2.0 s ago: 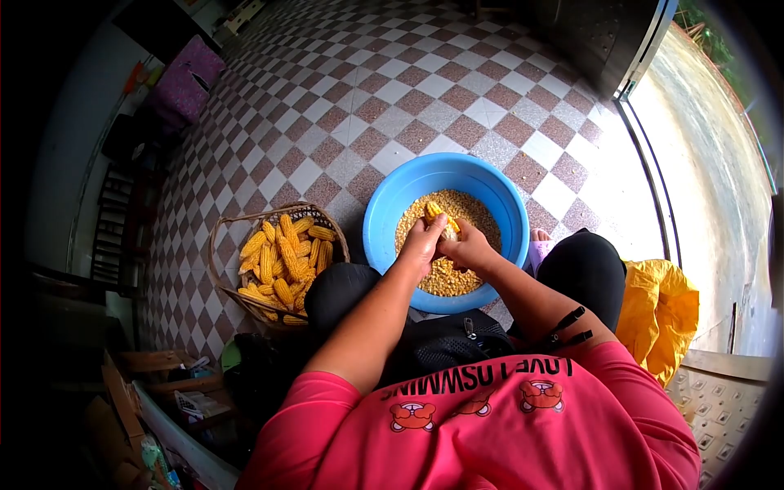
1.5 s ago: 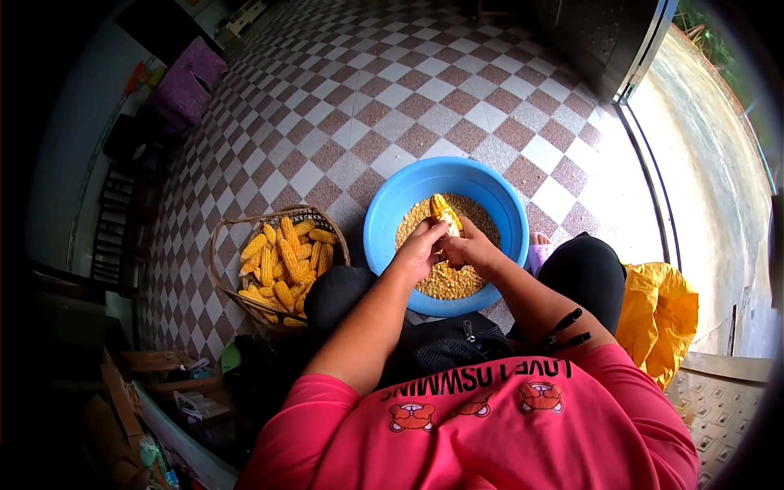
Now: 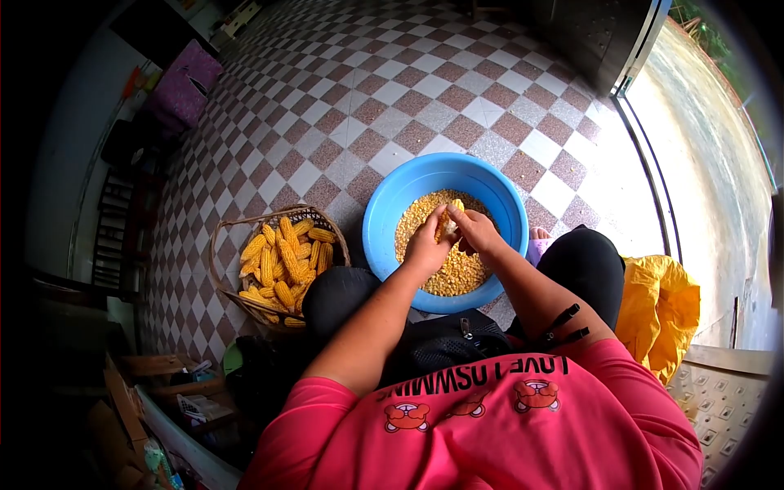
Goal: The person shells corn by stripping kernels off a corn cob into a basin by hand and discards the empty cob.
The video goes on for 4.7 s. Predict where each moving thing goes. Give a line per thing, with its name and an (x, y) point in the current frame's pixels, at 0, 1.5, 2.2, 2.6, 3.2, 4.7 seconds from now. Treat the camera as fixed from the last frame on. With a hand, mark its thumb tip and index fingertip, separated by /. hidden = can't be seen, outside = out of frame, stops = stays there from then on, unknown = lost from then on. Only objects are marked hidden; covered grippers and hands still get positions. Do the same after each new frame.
right hand: (449, 212)/(454, 229) (452, 214)/(453, 225) (458, 208)/(455, 223) (454, 211)/(454, 223) (457, 207)/(456, 222) (464, 202)/(460, 224)

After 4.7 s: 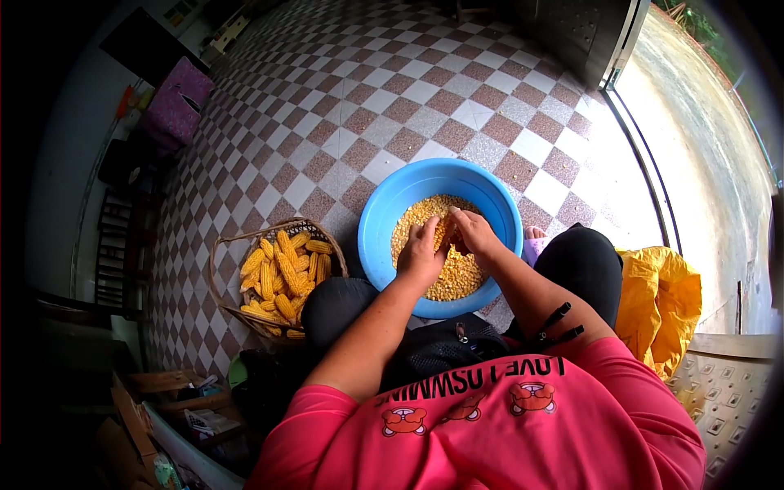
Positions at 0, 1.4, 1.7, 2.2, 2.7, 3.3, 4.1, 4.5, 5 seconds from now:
left hand: (444, 244)/(435, 217) (448, 236)/(441, 212) (454, 243)/(449, 223) (455, 242)/(444, 219) (438, 235)/(428, 214) (422, 213)/(433, 218) stops
right hand: (453, 208)/(451, 229) (449, 211)/(443, 222) (445, 218)/(443, 227) (455, 211)/(446, 227) (440, 229)/(438, 228) (433, 260)/(442, 235) (433, 258)/(442, 237) (438, 259)/(445, 238) (433, 259)/(436, 239)

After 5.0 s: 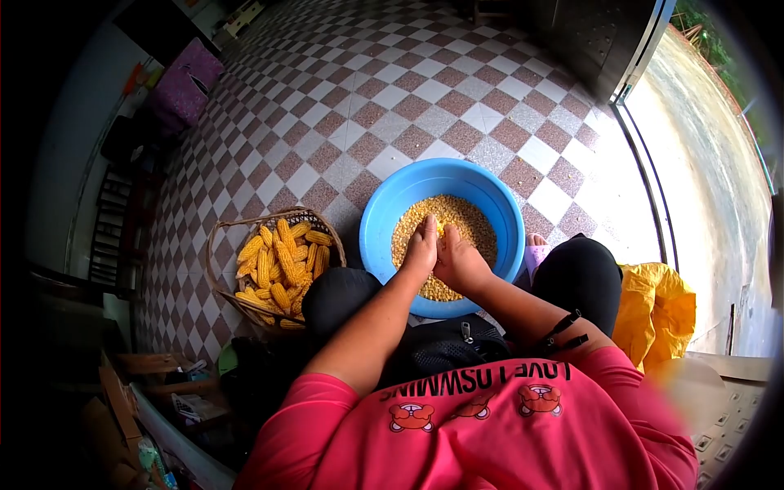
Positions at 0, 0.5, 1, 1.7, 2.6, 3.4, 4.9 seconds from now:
partly shelled yellow corn cob: (440, 236) (440, 234) (435, 237) (439, 235) (438, 234) (437, 228) (443, 215)
left hand: (429, 215)/(438, 224) (429, 219)/(432, 228) (424, 216)/(436, 222) (432, 217)/(441, 226) (423, 215)/(436, 220) (424, 212)/(433, 219) (421, 198)/(436, 207)
right hand: (436, 258)/(441, 238) (439, 253)/(450, 235) (442, 264)/(432, 235) (441, 257)/(447, 218) (440, 237)/(440, 227) (446, 225)/(439, 236) (449, 197)/(436, 209)

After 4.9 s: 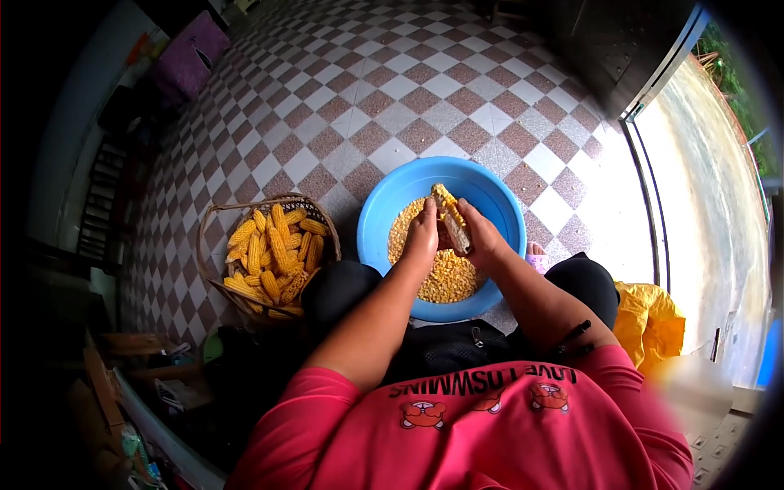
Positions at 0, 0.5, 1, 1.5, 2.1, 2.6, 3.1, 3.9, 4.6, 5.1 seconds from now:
left hand: (430, 200)/(442, 210) (428, 201)/(434, 207) (432, 206)/(435, 216) (441, 210)/(447, 217) (436, 210)/(440, 217) (419, 204)/(439, 209) (422, 202)/(431, 218) (433, 206)/(437, 218) (443, 214)/(446, 227) (444, 215)/(452, 221)
right hand: (461, 202)/(445, 213) (451, 209)/(440, 210) (450, 215)/(441, 218) (452, 211)/(450, 216) (459, 202)/(449, 212) (438, 232)/(430, 218) (427, 253)/(440, 224) (428, 256)/(443, 232) (433, 248)/(452, 228) (442, 243)/(440, 226)

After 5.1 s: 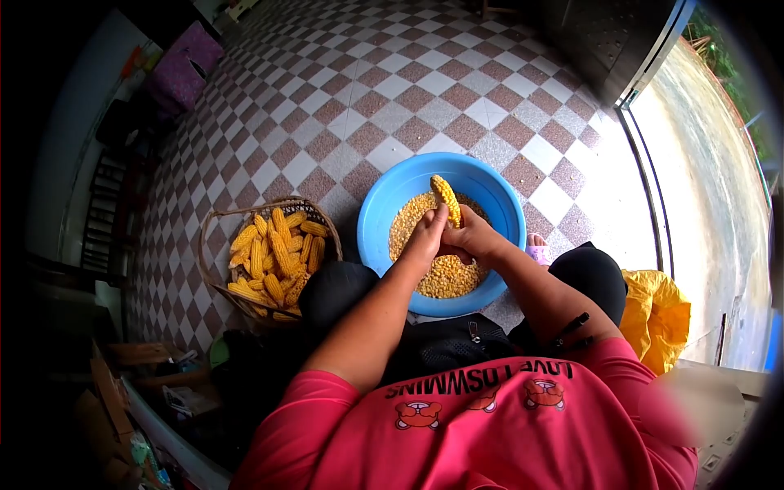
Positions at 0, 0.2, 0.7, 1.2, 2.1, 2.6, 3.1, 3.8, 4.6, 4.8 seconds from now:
partly shelled yellow corn cob: (448, 207) (449, 206) (434, 218) (436, 217) (436, 215) (439, 211) (440, 215) (440, 211) stops
left hand: (441, 208)/(450, 215) (450, 212)/(456, 216) (420, 199)/(433, 212) (418, 198)/(424, 207) (428, 200)/(434, 213) (421, 198)/(430, 206) (423, 202)/(438, 209) stops
right hand: (439, 236)/(437, 219) (441, 233)/(442, 216) (437, 252)/(445, 222) (429, 252)/(437, 234) (437, 248)/(446, 229) (429, 247)/(441, 233) (445, 215)/(437, 230) (438, 222)/(437, 231) (448, 216)/(439, 229) (450, 210)/(442, 224)

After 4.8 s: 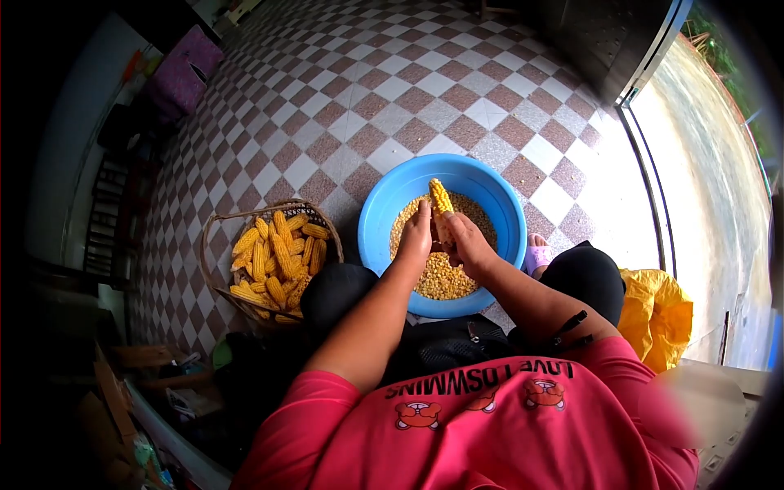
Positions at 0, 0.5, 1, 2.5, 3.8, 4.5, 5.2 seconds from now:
partly shelled yellow corn cob: (442, 212) (438, 214) (445, 210) (422, 215) (415, 213) (426, 213) (443, 224)
left hand: (422, 202)/(436, 209) (423, 205)/(431, 214) (435, 209)/(437, 211) (398, 201)/(428, 205) (394, 201)/(424, 204) (406, 203)/(432, 209) (423, 205)/(444, 211)
right hand: (449, 212)/(441, 226) (447, 213)/(437, 227) (454, 207)/(442, 221) (441, 216)/(433, 240) (430, 214)/(424, 244) (438, 213)/(432, 241) (449, 200)/(442, 210)

